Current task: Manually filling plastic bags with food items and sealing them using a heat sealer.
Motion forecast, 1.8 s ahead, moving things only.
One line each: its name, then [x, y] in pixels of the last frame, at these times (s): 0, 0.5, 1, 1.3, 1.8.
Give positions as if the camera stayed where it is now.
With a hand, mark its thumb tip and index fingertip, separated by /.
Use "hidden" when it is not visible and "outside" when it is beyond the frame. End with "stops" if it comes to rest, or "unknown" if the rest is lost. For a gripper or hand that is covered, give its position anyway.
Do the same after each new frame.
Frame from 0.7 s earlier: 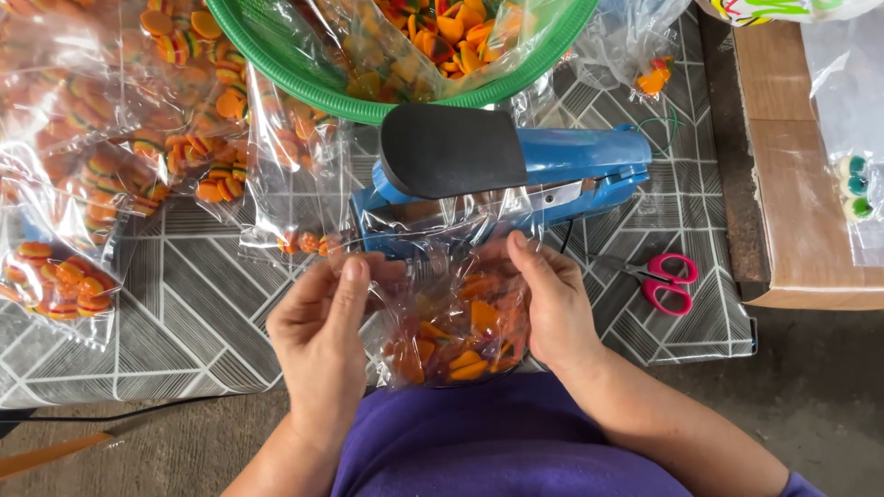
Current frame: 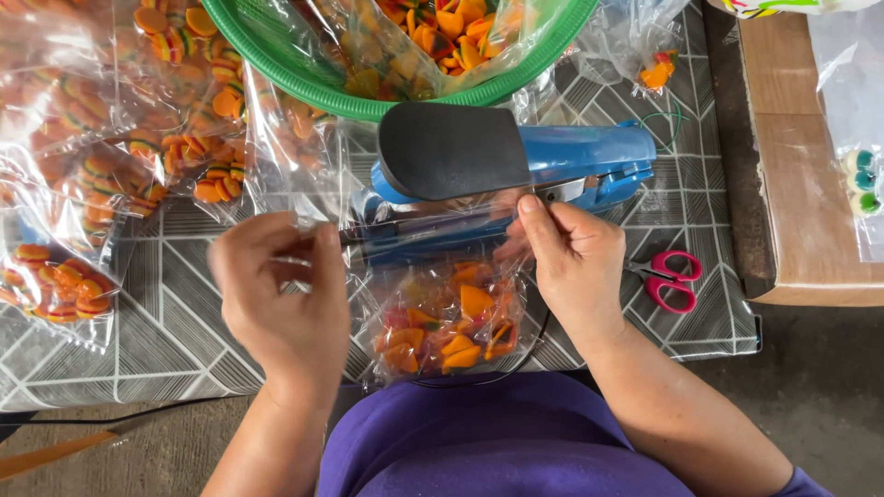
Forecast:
small clear plastic bag of orange candy pieces: [445, 304] [476, 313] [453, 303] stops
left hand: [326, 225]/[294, 229] [478, 267]/[505, 214] [459, 225]/[437, 200] [456, 235]/[448, 189] [456, 242]/[471, 177]
right hand: [526, 202]/[514, 239] [533, 229]/[565, 280] [531, 204]/[544, 237] [478, 250]/[477, 198] [497, 261]/[533, 205]

